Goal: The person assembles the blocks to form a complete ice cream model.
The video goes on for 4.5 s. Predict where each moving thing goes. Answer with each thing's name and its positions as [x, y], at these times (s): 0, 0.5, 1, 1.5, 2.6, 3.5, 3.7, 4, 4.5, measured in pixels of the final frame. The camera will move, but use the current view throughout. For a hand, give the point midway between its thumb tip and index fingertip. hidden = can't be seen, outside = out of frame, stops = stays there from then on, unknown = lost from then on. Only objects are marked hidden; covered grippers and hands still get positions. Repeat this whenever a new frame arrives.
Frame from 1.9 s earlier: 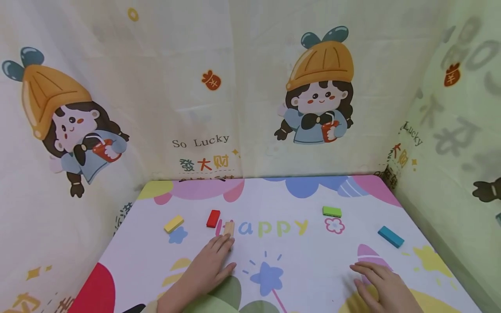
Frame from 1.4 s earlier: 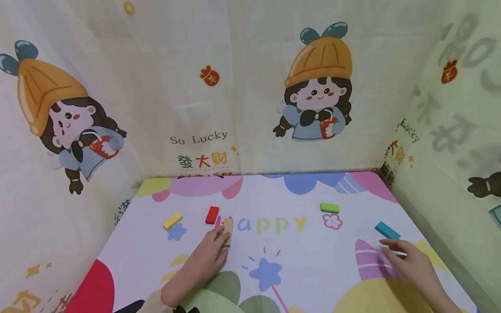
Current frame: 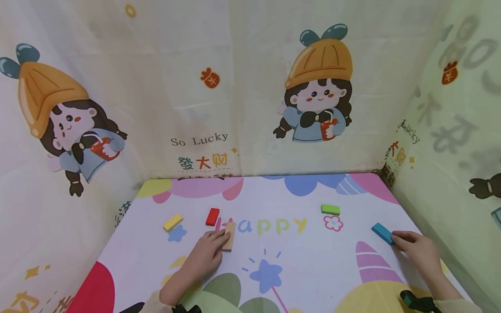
long plain wooden block: [229, 236] [234, 245] [247, 255] [258, 259] [275, 264] stops
blue block: [384, 233] [371, 234] [358, 234] [343, 234] [295, 233] [274, 237] [273, 239] stops
left hand: [224, 243] [233, 253] [245, 265] [256, 271] [274, 277] stops
right hand: [398, 237] [386, 236] [370, 236] [353, 237] [302, 234] [280, 236] [279, 237] [279, 240] [279, 242]

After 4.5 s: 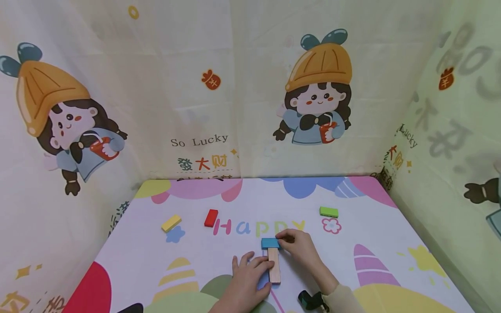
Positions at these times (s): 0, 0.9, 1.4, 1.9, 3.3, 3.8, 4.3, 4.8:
green block: [329, 211] [329, 211] [329, 211] [329, 212] [318, 215] [306, 217] [293, 221] [281, 225]
right hand: [278, 243] [300, 233] [323, 218] [339, 210] [327, 215] [316, 218] [302, 220] [290, 224]

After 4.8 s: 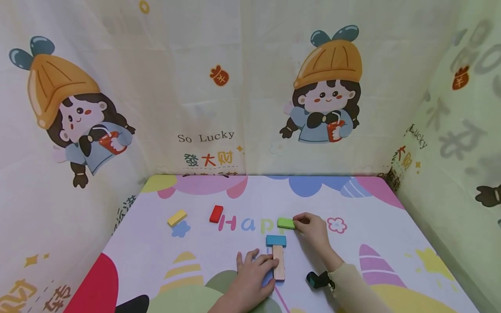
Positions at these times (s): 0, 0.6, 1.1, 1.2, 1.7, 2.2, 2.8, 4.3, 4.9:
green block: [287, 223] [276, 228] stops
red block: [216, 214] [216, 214] [216, 214] [216, 214] [216, 214] [216, 214] [216, 214] [220, 214] [231, 213]
left hand: [279, 276] [280, 277] [279, 277] [279, 276] [278, 276] [275, 278] [239, 245] [216, 217] [227, 215]
right hand: [295, 223] [285, 227] [284, 230] [284, 231] [284, 234] [278, 262] stops

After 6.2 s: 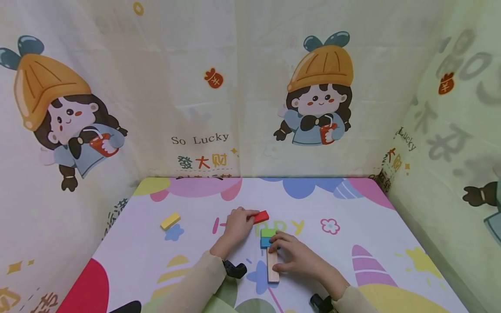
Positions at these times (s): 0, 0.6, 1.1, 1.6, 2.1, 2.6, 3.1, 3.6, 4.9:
red block: [260, 217] [268, 222] stops
yellow block: [170, 221] [170, 221] [170, 221] [170, 221] [170, 221] [170, 221] [170, 221] [172, 218] [195, 215]
left hand: [257, 218] [265, 223] [266, 225] [265, 226] [239, 226] [212, 224] [195, 221] [170, 219] [191, 215]

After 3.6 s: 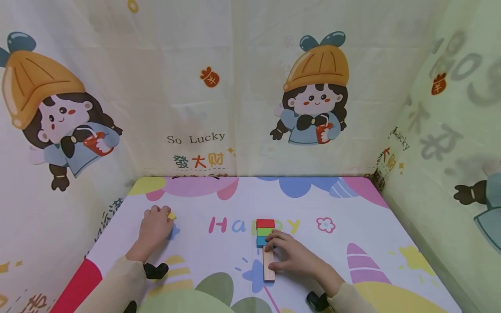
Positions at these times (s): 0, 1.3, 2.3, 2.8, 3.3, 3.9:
yellow block: [168, 217] [191, 214] [224, 210] [237, 209] [253, 211] [264, 212]
left hand: [166, 218] [187, 215] [222, 210] [235, 209] [252, 211] [263, 212]

